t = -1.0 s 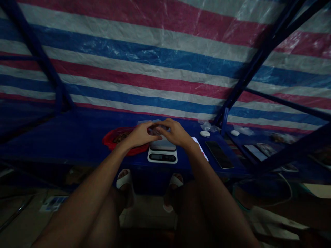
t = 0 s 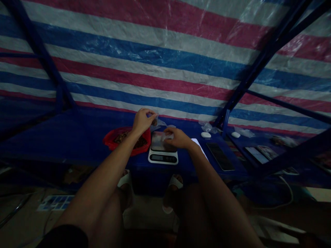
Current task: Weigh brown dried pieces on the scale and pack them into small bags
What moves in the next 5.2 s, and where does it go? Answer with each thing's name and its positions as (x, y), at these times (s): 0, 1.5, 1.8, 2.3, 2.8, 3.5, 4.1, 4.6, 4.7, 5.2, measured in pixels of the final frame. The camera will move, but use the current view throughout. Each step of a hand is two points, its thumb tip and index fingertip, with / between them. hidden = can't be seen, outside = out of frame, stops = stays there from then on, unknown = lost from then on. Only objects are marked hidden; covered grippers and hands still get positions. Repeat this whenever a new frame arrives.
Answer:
left hand: (156, 114)/(155, 115) (132, 144)/(132, 143) (125, 142)/(131, 143) (132, 141)/(136, 141) (138, 140)/(141, 140) (139, 140)/(142, 141) (142, 141)/(144, 141) (140, 142)/(143, 142) (140, 142)/(143, 142) (143, 141)/(146, 140)
right hand: (165, 141)/(163, 133) (137, 138)/(135, 139) (141, 136)/(136, 138) (154, 131)/(152, 127) (162, 132)/(161, 128) (165, 135)/(162, 133) (163, 132)/(161, 132) (156, 134)/(153, 134) (157, 134)/(154, 135) (164, 133)/(161, 134)

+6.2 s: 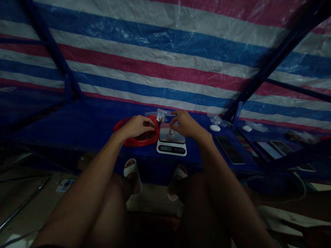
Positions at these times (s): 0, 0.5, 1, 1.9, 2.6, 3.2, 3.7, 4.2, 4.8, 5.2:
left hand: (155, 129)/(157, 128) (179, 122)/(180, 119) (176, 125)/(179, 123) (177, 125)/(180, 123) (139, 135)/(142, 132) unknown
right hand: (172, 125)/(170, 127) (181, 119)/(176, 117) (181, 124)/(177, 126) (192, 146)/(191, 142) (175, 122)/(172, 122) (140, 133)/(139, 129) unknown

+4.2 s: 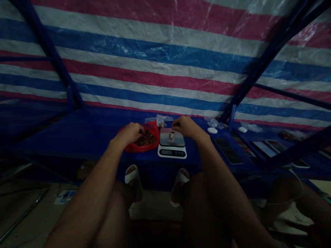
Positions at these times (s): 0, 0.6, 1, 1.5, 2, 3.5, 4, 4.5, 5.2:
left hand: (140, 135)/(145, 135) (152, 128)/(155, 128) (168, 128)/(174, 128) (173, 130)/(177, 131) (171, 123)/(172, 123) (174, 126)/(177, 127) (175, 130)/(177, 130) (173, 130)/(178, 125) (169, 120)/(172, 118)
right hand: (173, 128)/(171, 130) (173, 130)/(170, 127) (179, 120)/(174, 117) (179, 121)/(175, 119) (179, 121)/(175, 120) (178, 123)/(174, 124) (178, 128)/(173, 127) (176, 130)/(173, 127) (178, 127)/(174, 125)

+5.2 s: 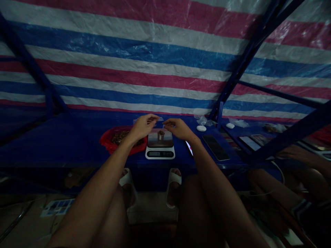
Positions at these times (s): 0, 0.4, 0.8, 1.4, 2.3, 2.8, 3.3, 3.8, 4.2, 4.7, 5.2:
small clear zip bag with brown pieces: hidden hidden (149, 122) (132, 109) (151, 134) (151, 133) (144, 131) (141, 131) (139, 127) (147, 123) (145, 126)
tiny clear plastic cup: (161, 136) (161, 136) (161, 136) (161, 136) (159, 133) (159, 132) (150, 128) (150, 127) (160, 132) (160, 137) (160, 137)
left hand: (156, 121)/(159, 118) (159, 121)/(149, 117) (153, 118)/(147, 116) (129, 100)/(130, 99) (157, 142)/(155, 124) (157, 141)/(154, 123) (154, 137)/(149, 121) (150, 138)/(146, 122) (146, 131)/(143, 121) (155, 126)/(148, 114) (155, 131)/(147, 112)
right hand: (165, 127)/(161, 125) (165, 127)/(162, 127) (168, 127)/(164, 126) (178, 121)/(174, 119) (159, 137)/(156, 131) (157, 138)/(153, 131) (149, 130)/(145, 124) (150, 133)/(147, 124) (161, 135)/(156, 125) (153, 125)/(153, 125) (150, 128)/(150, 127)

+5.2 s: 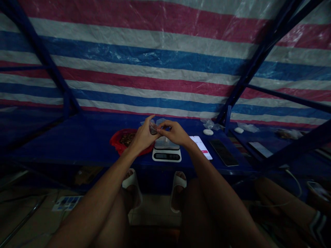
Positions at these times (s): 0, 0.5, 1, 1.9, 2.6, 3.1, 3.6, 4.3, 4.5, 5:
small clear zip bag with brown pieces: (153, 128) (152, 129) (153, 131) (158, 134) (132, 113) (142, 123) (139, 125) stops
red plastic bag of brown dried pieces: (129, 141) (129, 141) (129, 141) (129, 141) (129, 141) (129, 141) (134, 141) (131, 139) (131, 140) (136, 139)
left hand: (163, 133)/(155, 116) (161, 136)/(153, 117) (153, 123)/(153, 125) (157, 125)/(156, 127) (132, 108)/(133, 109) (141, 121)/(142, 120) (126, 135)/(124, 137) (123, 128)/(126, 126) (126, 131)/(128, 128) (132, 146)/(135, 142)
right hand: (158, 130)/(157, 130) (159, 129)/(160, 132) (161, 126)/(161, 128) (157, 126)/(158, 128) (162, 119)/(159, 120) (159, 130)/(155, 128) (158, 128)/(154, 125) (139, 146)/(134, 140) (140, 141)/(136, 141) (149, 132)/(147, 134)

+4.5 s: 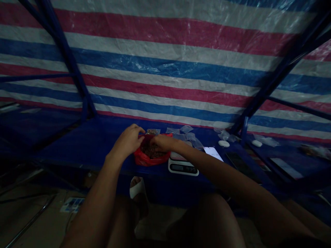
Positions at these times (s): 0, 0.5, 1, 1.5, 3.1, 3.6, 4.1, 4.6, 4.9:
left hand: (143, 139)/(145, 136) (147, 154)/(150, 150) (150, 151)/(154, 149) (152, 150)/(154, 151) (188, 148)/(193, 141) (172, 138)/(173, 139) (154, 151)/(156, 151) (156, 149)/(159, 148) (174, 140)/(176, 140)
right hand: (155, 149)/(151, 149) (167, 141)/(165, 143) (184, 144)/(181, 144) (186, 146)/(183, 144) (198, 147)/(194, 147) (188, 143)/(184, 144) (191, 126)/(188, 127) (197, 136)/(193, 137) (201, 137)/(195, 142)

